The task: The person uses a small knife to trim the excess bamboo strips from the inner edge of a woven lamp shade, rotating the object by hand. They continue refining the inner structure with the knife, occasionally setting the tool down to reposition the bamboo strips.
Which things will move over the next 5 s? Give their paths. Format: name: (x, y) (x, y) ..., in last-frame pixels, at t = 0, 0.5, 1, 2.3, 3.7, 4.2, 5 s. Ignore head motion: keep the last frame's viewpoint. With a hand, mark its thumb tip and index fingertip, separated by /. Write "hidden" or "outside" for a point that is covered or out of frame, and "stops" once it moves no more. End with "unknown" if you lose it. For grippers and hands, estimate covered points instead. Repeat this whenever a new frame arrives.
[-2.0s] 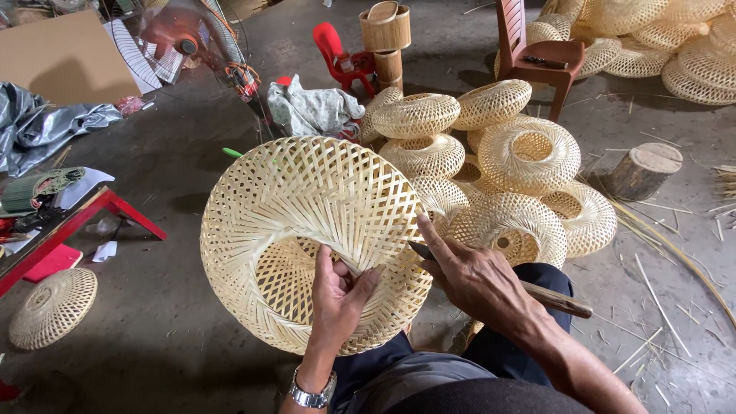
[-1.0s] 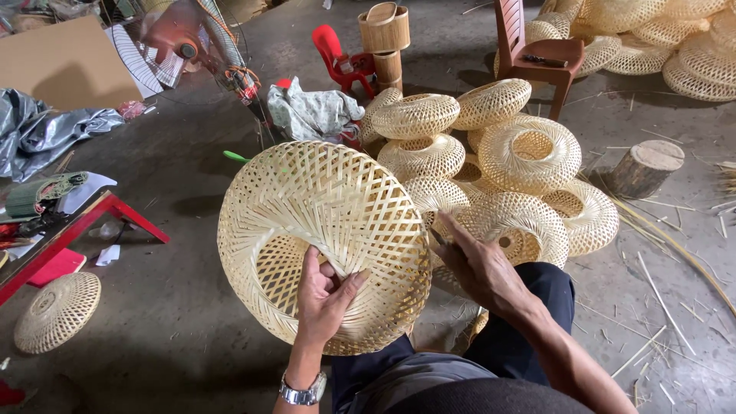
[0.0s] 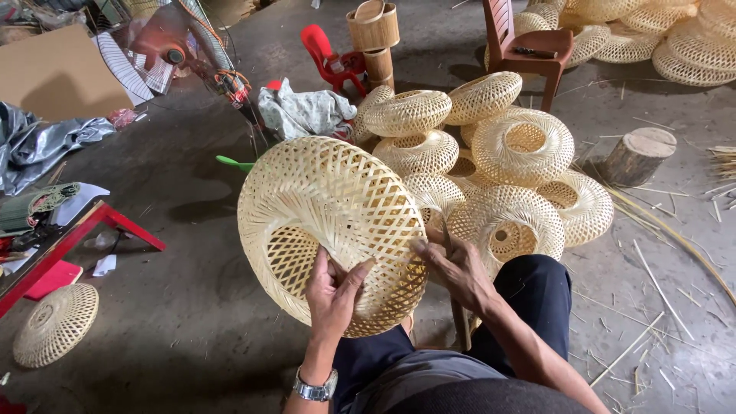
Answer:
woven bamboo lamp shade: (332, 236) (326, 227) (337, 241) (334, 237) (300, 241) (313, 248) (317, 254)
knife with long wooden handle: (455, 293) (452, 288) hidden hidden (474, 284) (476, 283) (517, 285)
left hand: (367, 264)/(340, 231) (365, 266)/(343, 232) (360, 270)/(346, 232) (364, 272)/(344, 232) (368, 280)/(336, 237) (372, 281)/(351, 243) (368, 288)/(337, 243)
right hand: (421, 246)/(417, 230) (419, 251)/(409, 239) (423, 259)/(414, 234) (416, 256)/(418, 234) (408, 276)/(398, 232) (414, 276)/(387, 249) (455, 249)/(452, 212)

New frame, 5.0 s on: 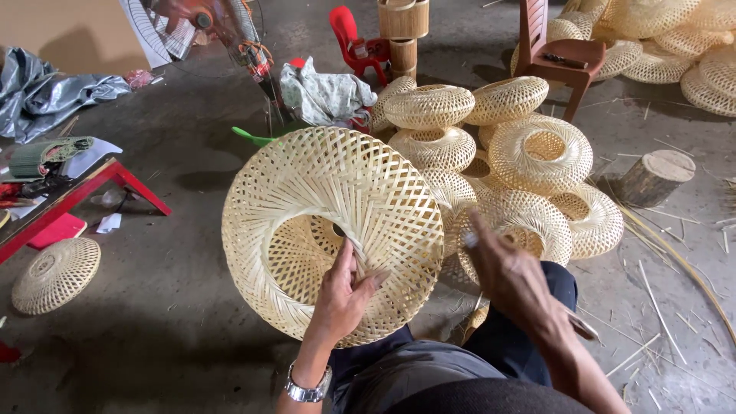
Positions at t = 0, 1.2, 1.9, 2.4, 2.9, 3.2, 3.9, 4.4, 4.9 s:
woven bamboo lamp shade: (332, 236) (357, 251) (370, 266) (344, 214) (353, 221) (345, 223) (354, 234) (344, 224) (346, 224)
knife with long wooden handle: (531, 290) (510, 282) (517, 297) (511, 280) (519, 283) (525, 275) (501, 281) (497, 283) (516, 263)
left hand: (380, 275)/(353, 227) (383, 294)/(376, 244) (401, 269)/(385, 258) (396, 259)/(374, 247) (393, 253)/(381, 235) (385, 249)/(368, 246) (391, 236)/(372, 239) (394, 241)/(379, 231) (375, 250)/(359, 242)
right hand: (472, 247)/(474, 210) (449, 284)/(421, 258) (446, 291)/(422, 264) (457, 283)/(430, 248) (453, 273)/(432, 240) (455, 259)/(417, 234) (435, 256)/(421, 220) (430, 264)/(434, 218) (451, 244)/(458, 188)

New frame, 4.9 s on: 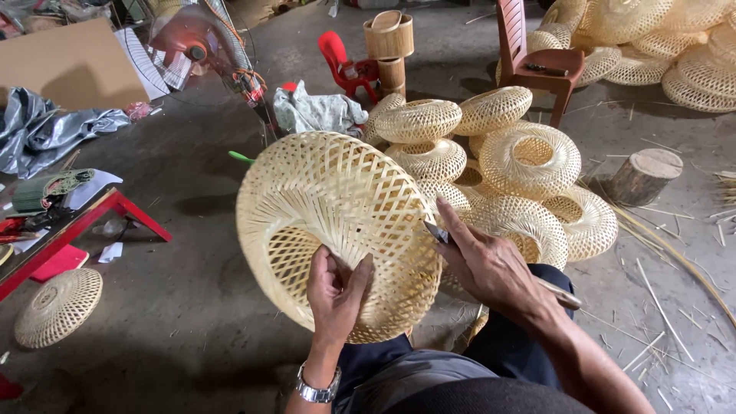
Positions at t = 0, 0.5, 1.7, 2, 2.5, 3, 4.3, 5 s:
woven bamboo lamp shade: (338, 237) (338, 230) (368, 243) (360, 237) (356, 239) (347, 239) (356, 247) (366, 257)
knife with long wooden handle: (503, 266) (525, 253) hidden hidden hidden (505, 289) (498, 281) (498, 283)
right hand: (440, 251)/(443, 197) (443, 250)/(436, 192) (463, 250)/(447, 218) (454, 250)/(454, 206) (440, 255)/(426, 218) (468, 238)/(464, 226) (433, 275)/(421, 232) (437, 279)/(426, 236)

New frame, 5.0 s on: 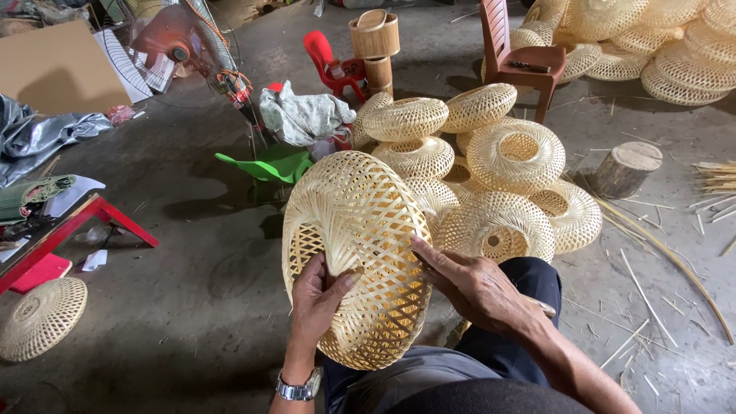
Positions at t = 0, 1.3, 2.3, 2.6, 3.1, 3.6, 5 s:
woven bamboo lamp shade: (357, 260) (321, 251) (342, 246) (345, 246) (354, 243) (357, 239) (322, 253)
knife with long wooden handle: (488, 282) hidden (457, 271) (458, 274) (469, 271) (467, 267) (446, 284)
left hand: (354, 275)/(349, 257) (357, 265)/(340, 278) (364, 282)/(349, 269) (371, 280)/(359, 269) (380, 289)/(381, 264) (387, 279)/(382, 266) (386, 277)/(376, 267)
right hand: (428, 280)/(416, 237) (464, 221)/(463, 207) (413, 238)/(426, 229) (421, 243)/(422, 248) (438, 233)/(437, 246) (446, 224)/(447, 241) (415, 269)/(439, 219)

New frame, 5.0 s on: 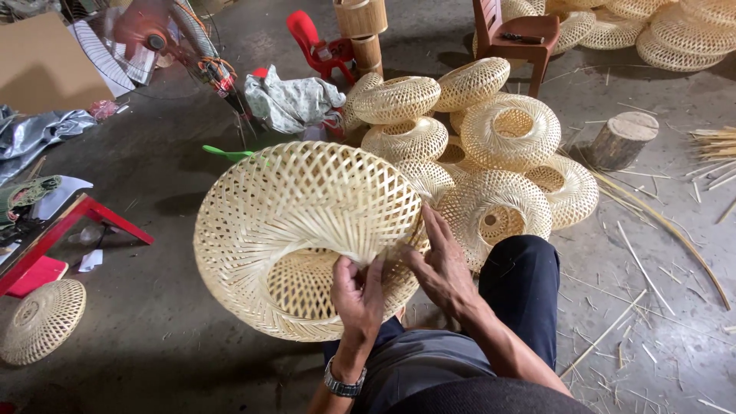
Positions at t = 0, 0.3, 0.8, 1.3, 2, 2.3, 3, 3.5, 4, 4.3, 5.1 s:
woven bamboo lamp shade: (311, 240) (322, 246) (284, 249) (286, 247) (301, 248) (319, 251) (302, 269) (309, 272) (304, 252) (305, 254) (308, 242)
knife with long wooden handle: (437, 265) (478, 270) (474, 266) (469, 264) (451, 269) (453, 290) (559, 290) (489, 294) (438, 278) (463, 274) (453, 277)
left hand: (377, 261)/(367, 252) (359, 257)/(352, 254) (354, 258)/(344, 246) (354, 260)/(344, 245) (354, 257)/(347, 254) (347, 254)/(344, 262) (320, 253)/(324, 265) (337, 256)/(337, 259) (346, 259)/(339, 249) (338, 259)/(338, 264) (339, 268)/(335, 256)
right hand: (405, 252)/(428, 200) (429, 238)/(442, 193) (413, 256)/(389, 217) (411, 259)/(379, 220) (400, 272)/(375, 252) (403, 297)/(373, 275) (495, 238)/(508, 227) (441, 259)/(445, 240) (405, 255)/(408, 206) (414, 244)/(405, 215) (417, 241)/(414, 225)

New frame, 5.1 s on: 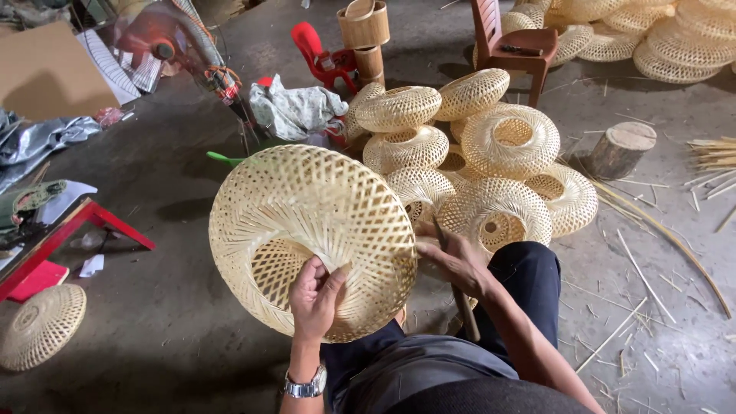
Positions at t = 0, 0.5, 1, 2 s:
woven bamboo lamp shade: (313, 244) (315, 241) (329, 222) (317, 233)
knife with long wooden handle: (455, 279) (447, 287) (446, 294) (461, 296)
left hand: (344, 270)/(340, 258) (331, 245)/(326, 270) (321, 261)/(313, 243) (315, 269)/(311, 254)
right hand: (421, 244)/(416, 229) (415, 244)/(412, 217) (405, 271)/(409, 216) (449, 237)/(441, 214)

